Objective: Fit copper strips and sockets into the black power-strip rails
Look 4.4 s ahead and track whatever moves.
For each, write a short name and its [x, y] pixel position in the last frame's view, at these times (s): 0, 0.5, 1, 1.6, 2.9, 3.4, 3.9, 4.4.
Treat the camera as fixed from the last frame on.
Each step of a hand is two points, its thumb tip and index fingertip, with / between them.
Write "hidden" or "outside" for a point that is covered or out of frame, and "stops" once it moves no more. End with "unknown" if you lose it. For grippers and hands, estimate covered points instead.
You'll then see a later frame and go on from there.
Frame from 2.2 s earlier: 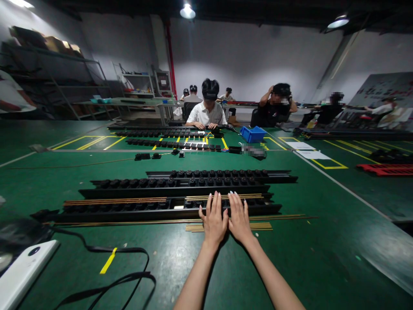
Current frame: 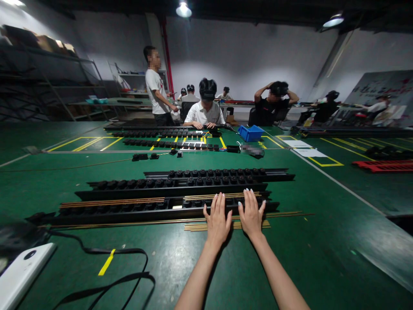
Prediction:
right hand: [242, 203]/[245, 190] [245, 202]/[250, 190] [247, 202]/[254, 189] [250, 202]/[256, 189] [250, 202]/[256, 189] [245, 203]/[252, 190] [238, 206]/[243, 191] [235, 207]/[239, 192]

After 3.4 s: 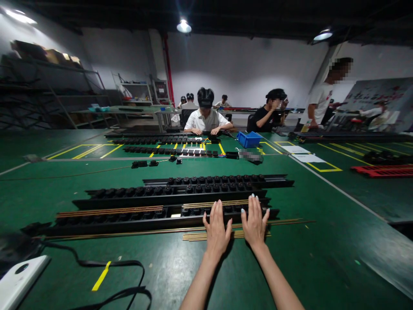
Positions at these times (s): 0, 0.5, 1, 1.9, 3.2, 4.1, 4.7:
left hand: [228, 219]/[222, 203] [227, 219]/[222, 203] [226, 219]/[222, 203] [224, 219]/[222, 203] [218, 217]/[216, 202] [207, 213]/[204, 200] [198, 212]/[193, 200]
right hand: [244, 211]/[251, 197] [238, 213]/[242, 198] [234, 215]/[238, 200] [229, 220]/[226, 204] [226, 219]/[224, 203] stops

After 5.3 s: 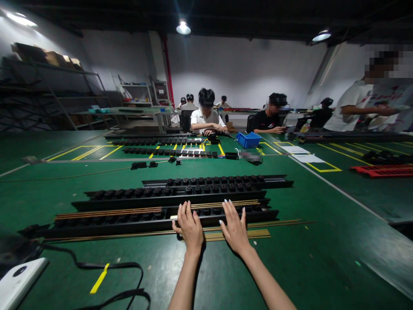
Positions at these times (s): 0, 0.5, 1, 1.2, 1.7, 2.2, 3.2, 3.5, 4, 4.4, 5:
left hand: [193, 213]/[189, 201] [199, 213]/[195, 200] [204, 215]/[202, 200] [209, 216]/[208, 201] [216, 217]/[215, 202] [222, 220]/[222, 205] [226, 223]/[225, 206] [227, 224]/[226, 206] [205, 226]/[203, 212] [139, 230]/[116, 229] [134, 217]/[116, 222]

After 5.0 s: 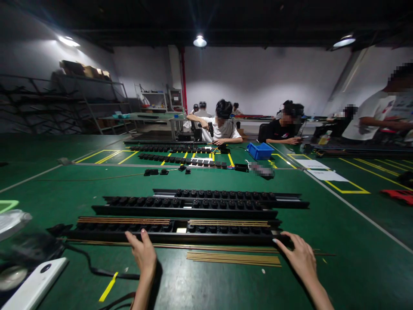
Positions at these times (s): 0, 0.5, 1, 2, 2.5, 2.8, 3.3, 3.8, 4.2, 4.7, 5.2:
black socket rail with copper strips: [174, 232] [176, 218] [179, 207] [180, 204] [182, 205] [183, 206] [184, 212] [184, 209] stops
black socket rail: [183, 208] [183, 208] [183, 208] [183, 208] [183, 208] [183, 208] [183, 208] [183, 208] [192, 194] [195, 191] [190, 191]
left hand: [143, 230]/[127, 232] [150, 214]/[135, 216] [156, 202]/[142, 203] [151, 198]/[146, 199] [182, 200]/[172, 205] [181, 201]/[178, 203] [192, 208]/[187, 212] [194, 186]/[192, 184] [195, 197]/[195, 194] [194, 195]/[194, 191] [193, 199]/[193, 194]
right hand: [276, 243]/[282, 235] [268, 230]/[275, 225] [264, 221]/[270, 217] [263, 214]/[266, 211] [261, 214]/[264, 211] [264, 214]/[265, 211] [273, 222]/[274, 218] [265, 197]/[263, 196] [258, 202]/[258, 202] [260, 199]/[259, 198] [289, 203]/[286, 201]

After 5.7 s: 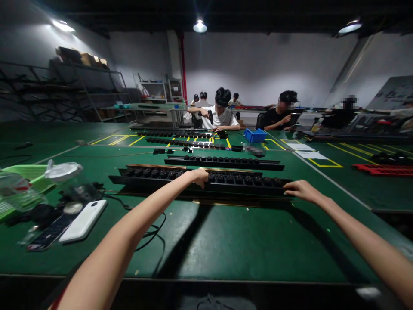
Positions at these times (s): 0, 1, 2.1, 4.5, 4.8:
black socket rail: [201, 182] [198, 180] [198, 177] [235, 170] [242, 173]
left hand: [203, 188]/[202, 185] [183, 178]/[176, 170] [150, 174]/[138, 179] [171, 162]/[174, 163] [180, 166]/[181, 164]
right hand: [284, 192]/[282, 190] [271, 193]/[271, 190] [263, 188]/[267, 187] [279, 171]/[276, 166] [227, 178]/[234, 166]

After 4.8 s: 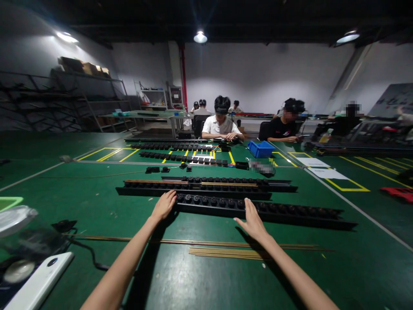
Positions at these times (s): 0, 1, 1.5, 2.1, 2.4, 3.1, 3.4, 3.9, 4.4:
black socket rail: [255, 212] [264, 231] [269, 237] stops
left hand: [175, 198]/[177, 193] [180, 222]/[181, 213] [184, 231]/[184, 219] [205, 279]/[202, 252] [219, 279]/[216, 252] [221, 290]/[216, 260] [222, 292]/[217, 264] [209, 264]/[214, 265] [207, 263]/[211, 262]
right hand: [235, 217]/[244, 199] [254, 237]/[258, 217] [261, 245]/[264, 223] [252, 282]/[256, 254] [244, 283]/[246, 254] [246, 292]/[247, 262] [252, 289]/[247, 268] [257, 270]/[251, 268] [252, 261]/[249, 261]

